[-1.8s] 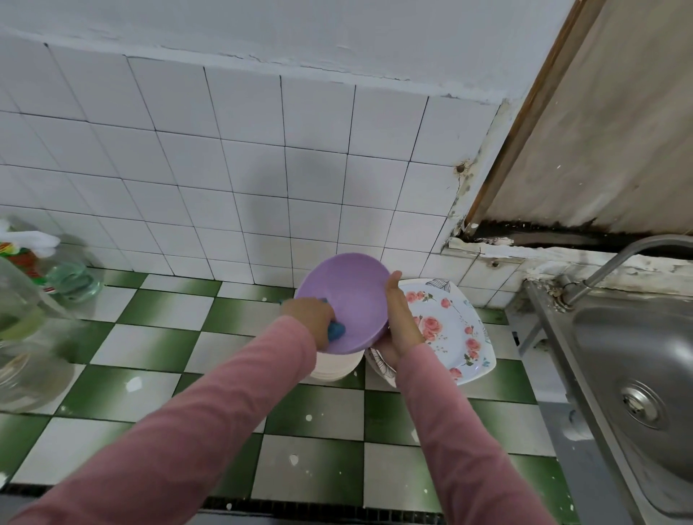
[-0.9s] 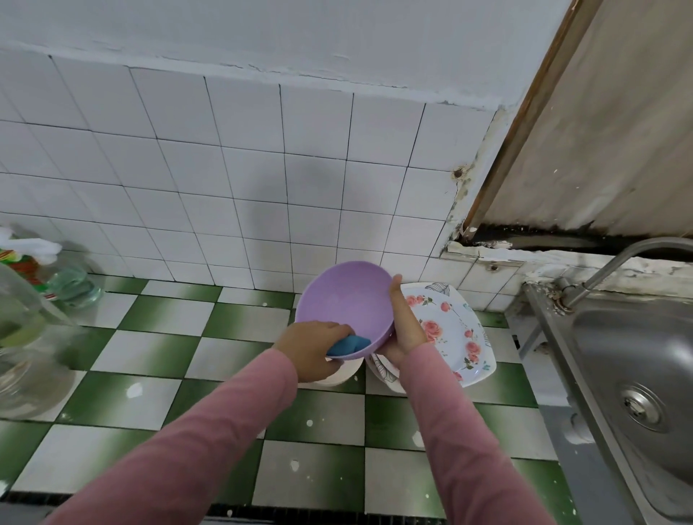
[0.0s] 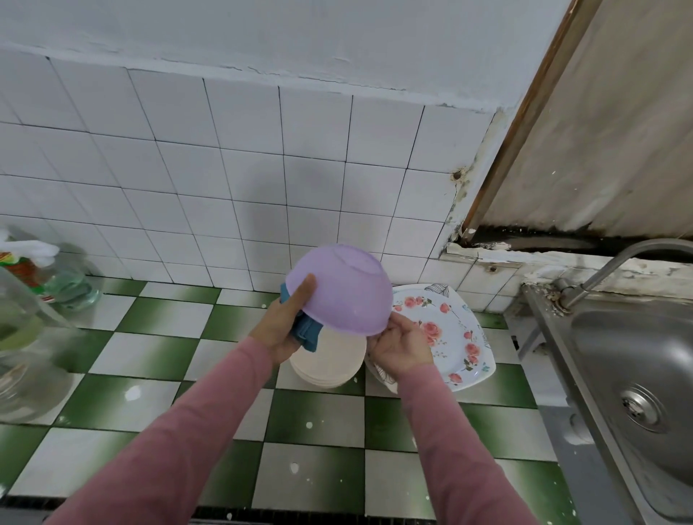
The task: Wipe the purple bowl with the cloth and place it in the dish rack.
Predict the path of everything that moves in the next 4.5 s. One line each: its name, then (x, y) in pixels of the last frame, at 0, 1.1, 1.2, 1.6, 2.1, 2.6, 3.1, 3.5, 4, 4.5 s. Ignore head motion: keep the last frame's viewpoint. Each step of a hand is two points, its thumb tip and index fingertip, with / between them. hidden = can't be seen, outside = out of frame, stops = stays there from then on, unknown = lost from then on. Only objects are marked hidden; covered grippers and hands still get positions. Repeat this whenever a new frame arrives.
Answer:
purple plastic bowl: (340, 289) (372, 316) (371, 308) (388, 287) (420, 279) (436, 329) (589, 397) outside outside outside
blue cloth: (303, 326) (368, 274) (354, 266) (334, 280) (404, 293) (385, 288) (493, 362) outside outside outside
left hand: (321, 281)/(328, 285) (368, 268)/(372, 249) (350, 252)/(356, 252) (329, 271)/(346, 284) (410, 300)/(409, 271) (385, 272)/(396, 293) (511, 331)/(525, 348) outside outside outside
right hand: (380, 314)/(374, 306) (386, 275)/(372, 287) (390, 273)/(380, 290) (426, 282)/(416, 270) (419, 285)/(403, 283) (481, 313)/(480, 319) outside/(677, 406) outside outside outside

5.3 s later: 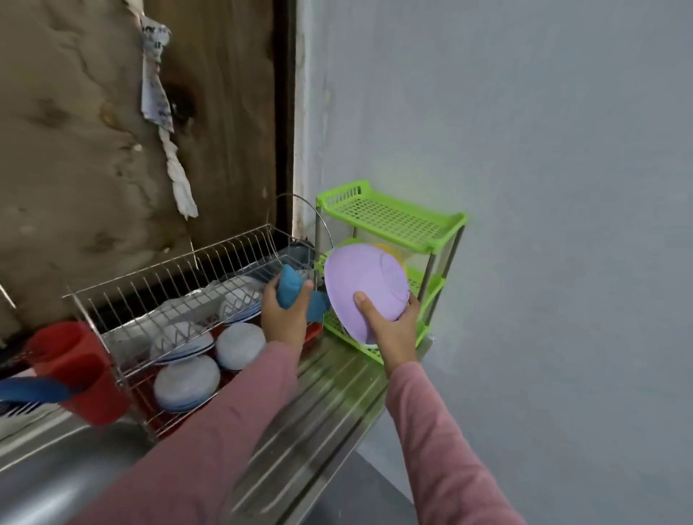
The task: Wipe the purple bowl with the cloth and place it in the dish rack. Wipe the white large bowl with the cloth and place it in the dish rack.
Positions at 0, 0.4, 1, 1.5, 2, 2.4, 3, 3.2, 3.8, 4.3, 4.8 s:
purple plastic bowl: (366, 290) (372, 262) (383, 262) (387, 265) hidden hidden hidden hidden hidden hidden hidden
blue cloth: (297, 292) (310, 267) (317, 270) (272, 376) outside hidden hidden hidden hidden hidden hidden
left hand: (309, 281)/(288, 275) (322, 257)/(299, 252) (324, 261)/(304, 255) (270, 361)/(258, 362) outside unknown
right hand: (356, 297)/(398, 284) (348, 273)/(403, 262) (360, 273)/(387, 260) (298, 349)/(292, 332) outside unknown

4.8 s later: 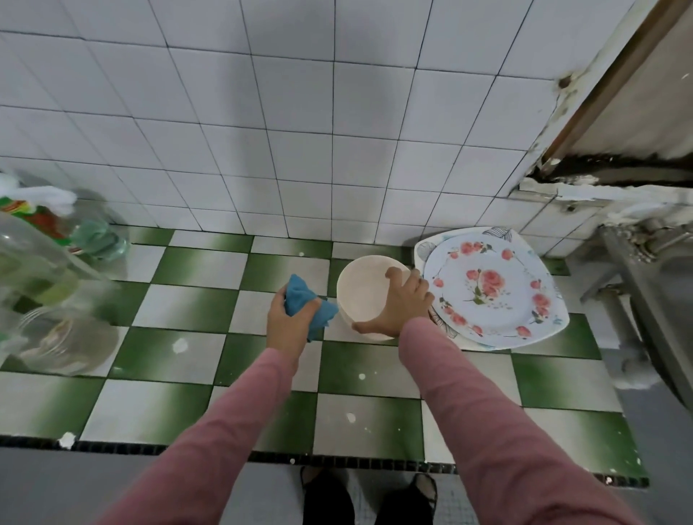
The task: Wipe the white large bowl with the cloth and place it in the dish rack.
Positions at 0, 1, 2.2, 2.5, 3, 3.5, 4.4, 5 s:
blue cloth: (306, 304) (325, 279) (329, 281) (334, 277) (338, 278) (340, 276) (340, 270) (412, 257)
large white bowl: (374, 292) (376, 267) (419, 242) (424, 245) (422, 249) (421, 242) (425, 231) (405, 255)
left hand: (316, 299)/(293, 285) (347, 280)/(319, 264) (339, 266)/(323, 262) (342, 264)/(327, 262) (345, 262)/(333, 263) (347, 261)/(335, 261) (341, 251)/(337, 257) (421, 279)/(422, 240)
right hand: (353, 327)/(390, 273) (361, 309)/(397, 249) (459, 268)/(458, 246) (461, 271)/(465, 244) (456, 272)/(465, 243) (454, 271)/(463, 240) (455, 269)/(478, 229) (461, 239)/(445, 234)

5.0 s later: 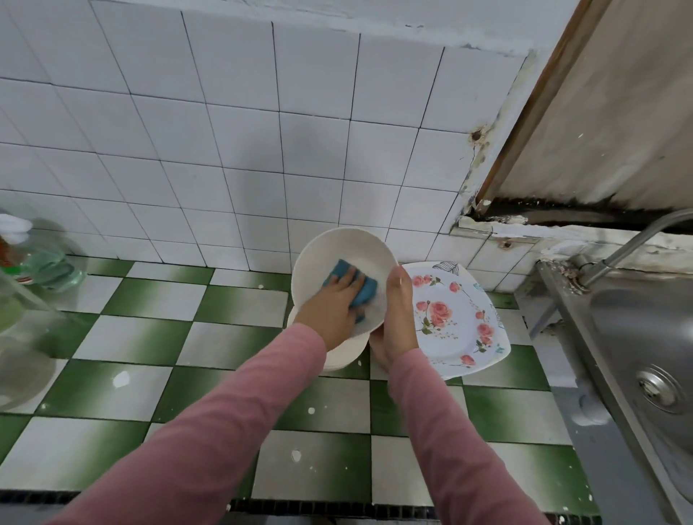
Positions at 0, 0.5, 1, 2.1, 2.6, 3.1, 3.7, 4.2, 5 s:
blue cloth: (353, 285) (328, 286) (354, 340) (336, 336) (338, 257) (354, 289) (366, 329) (319, 290) (371, 259)
large white bowl: (344, 281) (345, 288) (354, 293) (354, 297) (352, 300) (354, 300) (361, 289) (373, 285) (381, 316)
left hand: (361, 305)/(363, 269) (340, 317)/(340, 269) (355, 316)/(338, 326) (355, 330)/(332, 317) (362, 294)/(366, 250) (370, 315)/(378, 281) (373, 338)/(379, 319) (364, 280)/(360, 269) (393, 274)/(401, 248)
right hand: (387, 264)/(382, 262) (393, 269)/(387, 262) (403, 268)/(393, 268) (406, 274)/(389, 275) (404, 281)/(385, 280) (409, 279)/(391, 280) (414, 255)/(394, 266) (412, 300)/(374, 305) (397, 262)/(376, 262)

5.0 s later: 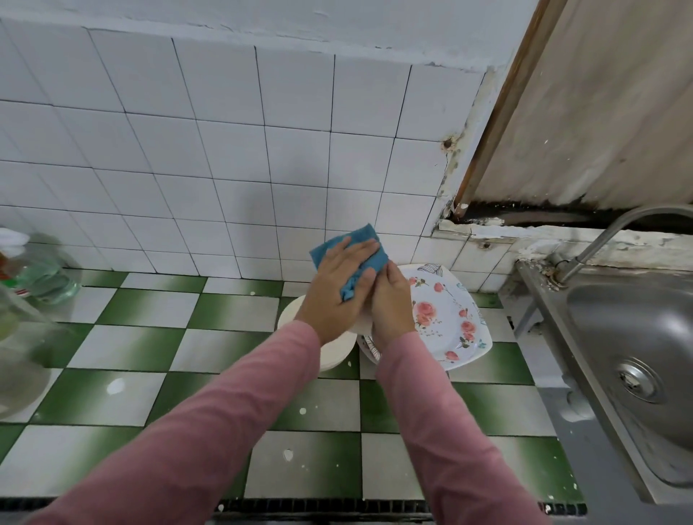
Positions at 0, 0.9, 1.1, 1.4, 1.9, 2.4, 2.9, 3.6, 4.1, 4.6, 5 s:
blue cloth: (351, 258) (328, 249) (316, 260) (320, 258) (346, 255) (436, 306) outside outside outside outside outside
large white bowl: (363, 312) (362, 289) (370, 268) (376, 258) (362, 288) (495, 372) outside hidden outside outside outside
left hand: (371, 271)/(379, 247) (327, 242)/(334, 252) (317, 253)/(330, 259) (327, 256)/(321, 241) (349, 258)/(356, 242) (448, 285)/(440, 292) outside outside outside outside outside
right hand: (376, 260)/(357, 261) (403, 258)/(387, 263) (420, 260)/(410, 249) (416, 258)/(412, 247) (383, 266)/(370, 262) (588, 370)/(559, 354) outside unknown

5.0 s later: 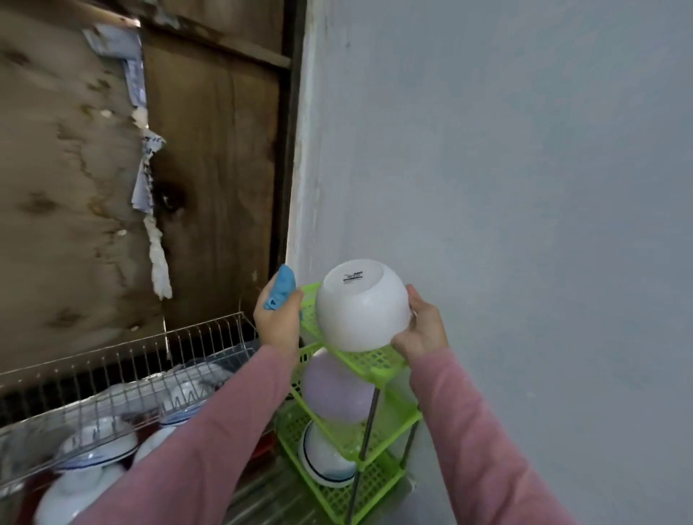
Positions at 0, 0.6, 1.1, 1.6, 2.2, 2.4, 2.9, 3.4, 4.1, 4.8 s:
blue cloth: (280, 288) (287, 294) (235, 322) outside hidden hidden hidden hidden hidden hidden
large white bowl: (363, 304) (364, 316) (381, 321) hidden hidden hidden hidden hidden hidden hidden
left hand: (302, 290)/(284, 274) (300, 296)/(289, 276) (250, 321)/(242, 298) outside unknown
right hand: (400, 297)/(400, 292) (374, 288)/(394, 306) (292, 287)/(326, 272) outside unknown

